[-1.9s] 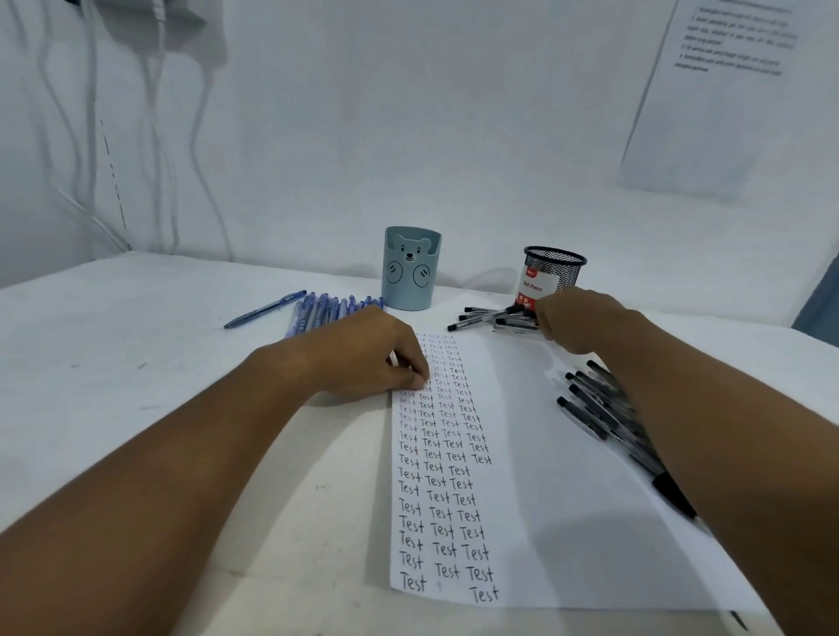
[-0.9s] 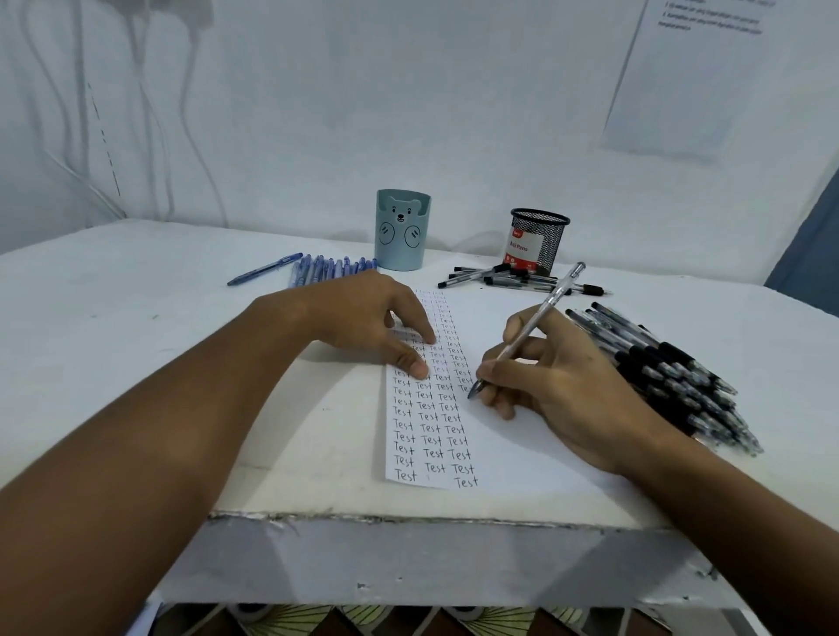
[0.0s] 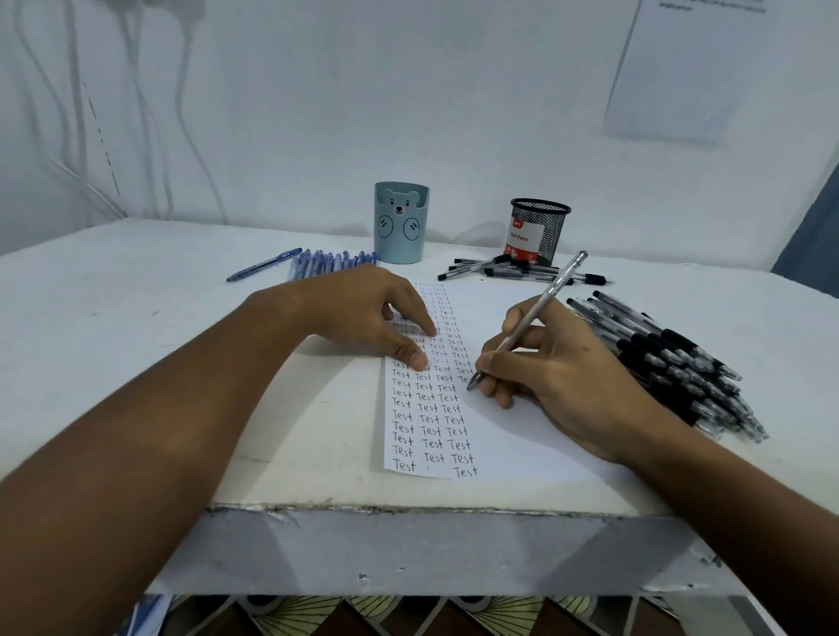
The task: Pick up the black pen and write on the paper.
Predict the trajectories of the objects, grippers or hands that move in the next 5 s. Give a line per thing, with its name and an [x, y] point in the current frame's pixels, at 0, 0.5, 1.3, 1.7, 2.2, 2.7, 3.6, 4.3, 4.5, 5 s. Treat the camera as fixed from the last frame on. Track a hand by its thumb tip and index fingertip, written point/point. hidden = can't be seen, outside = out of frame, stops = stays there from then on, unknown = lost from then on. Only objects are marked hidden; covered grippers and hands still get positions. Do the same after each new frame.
clear silver-barrel pen: [527, 320] [536, 315] [536, 318] [545, 310] [502, 324] [506, 279] outside outside outside hidden
left hand: [434, 363]/[449, 338] [436, 364]/[448, 338] [433, 362]/[447, 336] [437, 351]/[438, 331] [455, 277]/[495, 232] [454, 268]/[450, 261] outside outside outside outside
right hand: [483, 361]/[508, 331] [489, 355]/[512, 327] [490, 359]/[512, 332] [497, 347]/[518, 322] [486, 336]/[466, 324] [534, 284]/[525, 270] outside outside outside outside

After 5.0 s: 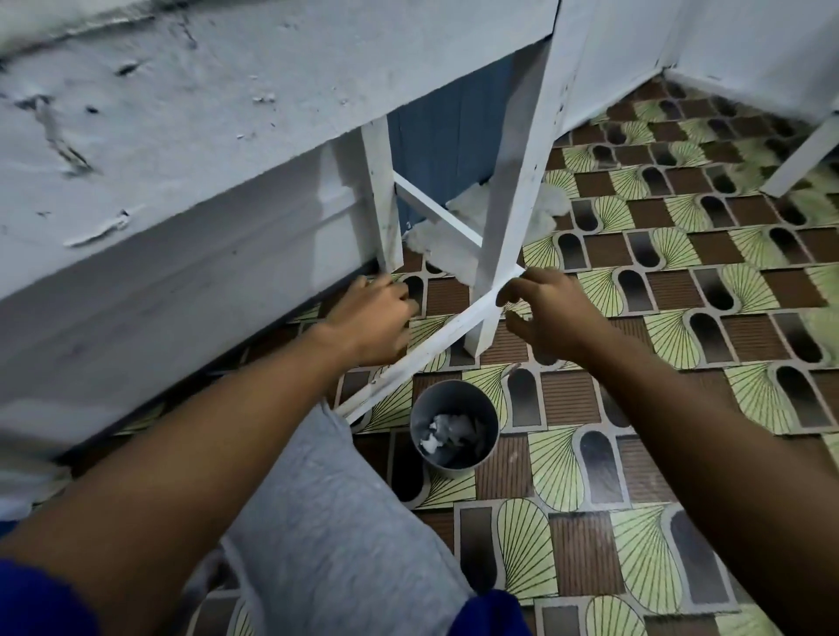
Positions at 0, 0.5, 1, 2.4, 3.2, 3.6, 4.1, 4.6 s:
left hand: [414, 321]/[415, 301] [357, 103]/[352, 77] outside outside outside outside outside outside
right hand: [505, 314]/[500, 295] [454, 122]/[448, 105] outside outside outside outside outside outside

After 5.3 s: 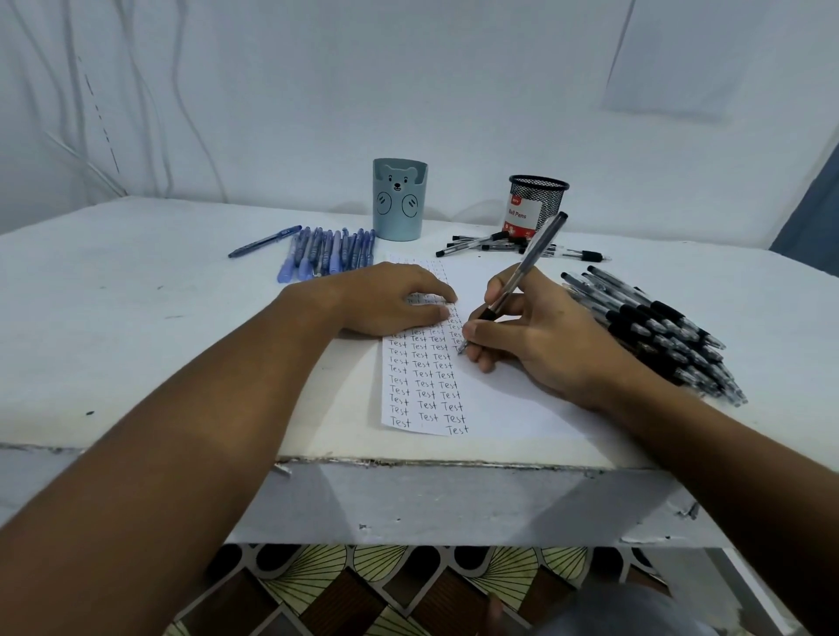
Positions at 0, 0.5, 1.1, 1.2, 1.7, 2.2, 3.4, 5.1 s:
black pen with rubber grip: [514, 282] [516, 281] [519, 281] [518, 282] [524, 280] [522, 282] [612, 223] hidden
left hand: [449, 309]/[458, 298] [450, 309]/[459, 299] [450, 309]/[459, 299] [450, 309]/[459, 299] [450, 309]/[459, 298] [450, 307]/[459, 297] [456, 324]/[462, 302] [424, 281]/[435, 284]
right hand: [467, 331]/[490, 302] [471, 328]/[493, 300] [476, 331]/[497, 301] [474, 333]/[495, 304] [478, 328]/[500, 301] [477, 331]/[497, 301] [578, 210]/[595, 234] [548, 245]/[549, 240]

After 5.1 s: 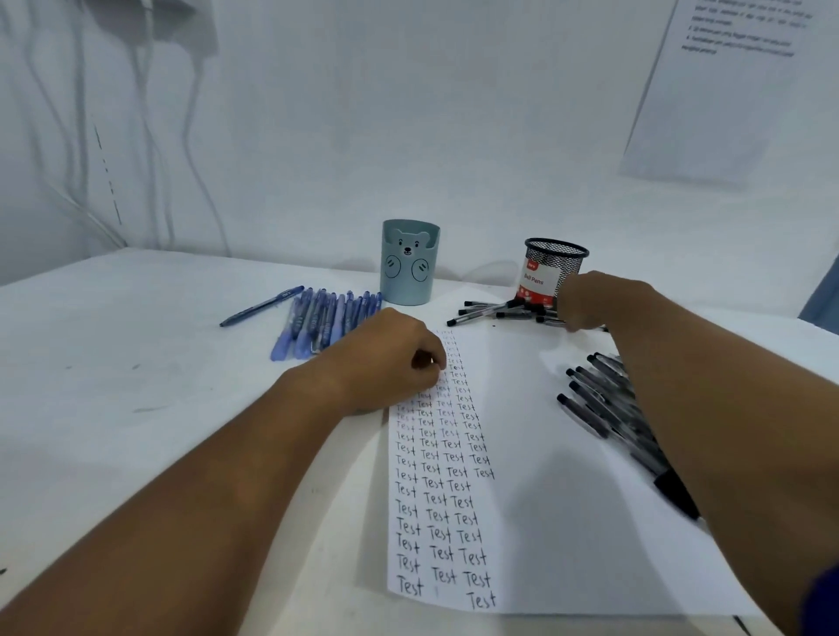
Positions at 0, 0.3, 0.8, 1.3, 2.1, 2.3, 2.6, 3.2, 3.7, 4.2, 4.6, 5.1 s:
black pen with rubber grip: [564, 320] [564, 326] [547, 300] [587, 318] [573, 323] [584, 354] [553, 397] [555, 401] [554, 397] [555, 398] [558, 394] [566, 394]
left hand: [435, 363]/[448, 365] [439, 365]/[450, 368] [438, 366]/[449, 369] [445, 385]/[456, 384] [446, 392]/[454, 386] [459, 406]/[463, 389] [469, 418]/[473, 387] stops
right hand: [569, 315]/[570, 309] [568, 320]/[568, 311] [541, 300]/[539, 295] [585, 279]/[587, 230] [572, 296]/[551, 300] [575, 321]/[568, 336] [502, 427]/[528, 405] [498, 454]/[524, 418] [491, 452]/[522, 422] [498, 457]/[529, 423] [500, 455]/[530, 421] [504, 449]/[537, 416]

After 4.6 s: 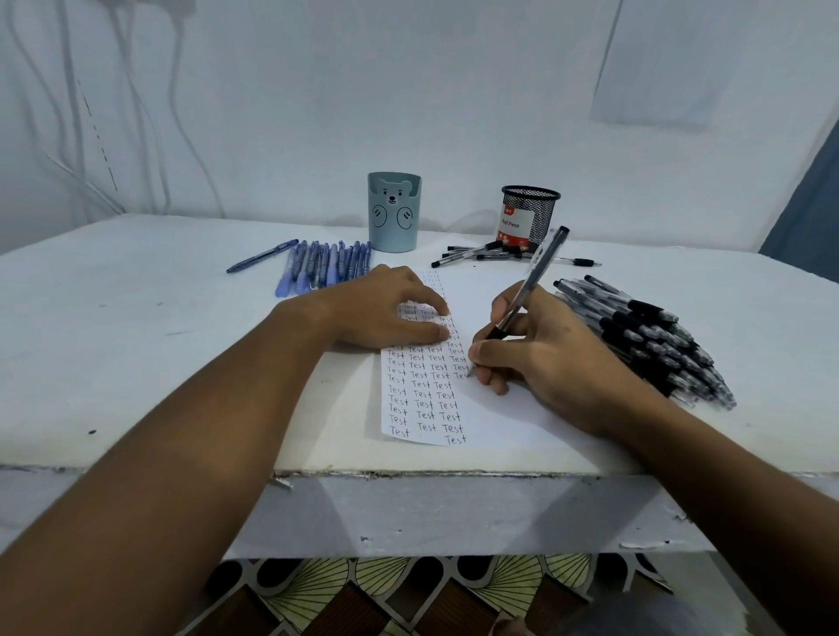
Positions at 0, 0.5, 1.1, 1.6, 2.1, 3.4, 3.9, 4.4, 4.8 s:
black pen with rubber grip: [519, 300] [526, 301] [525, 300] [548, 301] [625, 204] [670, 317] stops
black pen with rubber grip: [566, 261] [566, 261] [566, 261] [566, 261] [566, 261] [566, 261] [566, 261] [533, 258] [539, 266]
left hand: [447, 330]/[453, 309] [448, 328]/[453, 309] [447, 329]/[453, 310] [447, 325]/[454, 310] [447, 326]/[454, 308] [434, 308]/[441, 308] [389, 290]/[422, 295] [402, 286]/[430, 295] [402, 286]/[430, 297]
right hand: [472, 351]/[496, 321] [477, 348]/[502, 318] [482, 346]/[503, 315] [539, 272]/[539, 295] [612, 177]/[598, 211] [611, 262]/[629, 275] [557, 238]/[545, 237] [532, 258]/[534, 253] [539, 267]/[531, 260]

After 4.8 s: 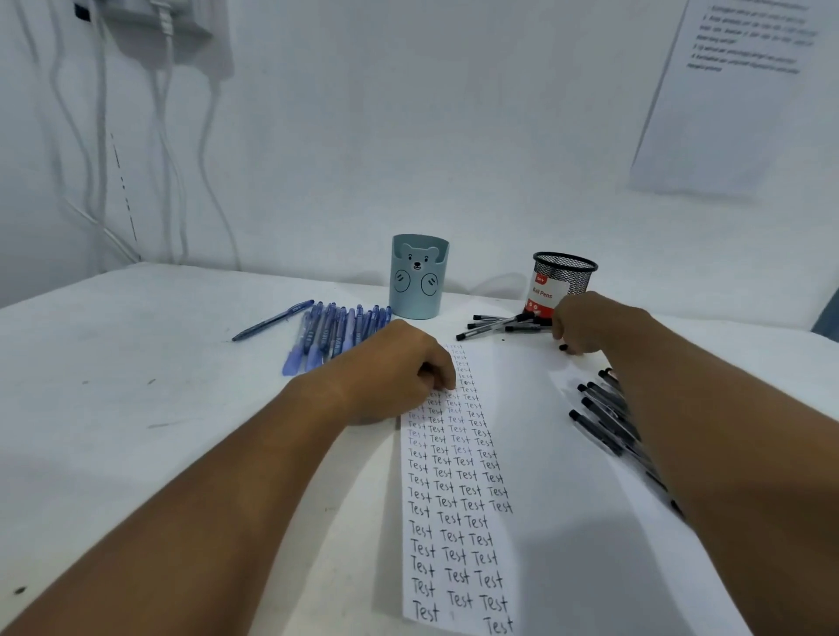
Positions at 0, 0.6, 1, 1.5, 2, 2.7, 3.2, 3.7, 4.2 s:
black pen with rubber grip: [577, 345] [603, 303] [587, 342] [615, 363] [588, 425] [593, 456] stops
left hand: [426, 370]/[457, 384] [440, 386]/[462, 393] [441, 398]/[465, 405] [446, 400]/[468, 407] [479, 460]/[484, 419] [489, 460]/[483, 418] stops
right hand: [574, 342]/[565, 332] [599, 235]/[575, 237] [569, 302]/[571, 274] [586, 324]/[594, 286] [549, 379]/[559, 386] [510, 490]/[546, 441] [509, 484]/[542, 445] [511, 485]/[543, 447] [514, 495]/[546, 448]

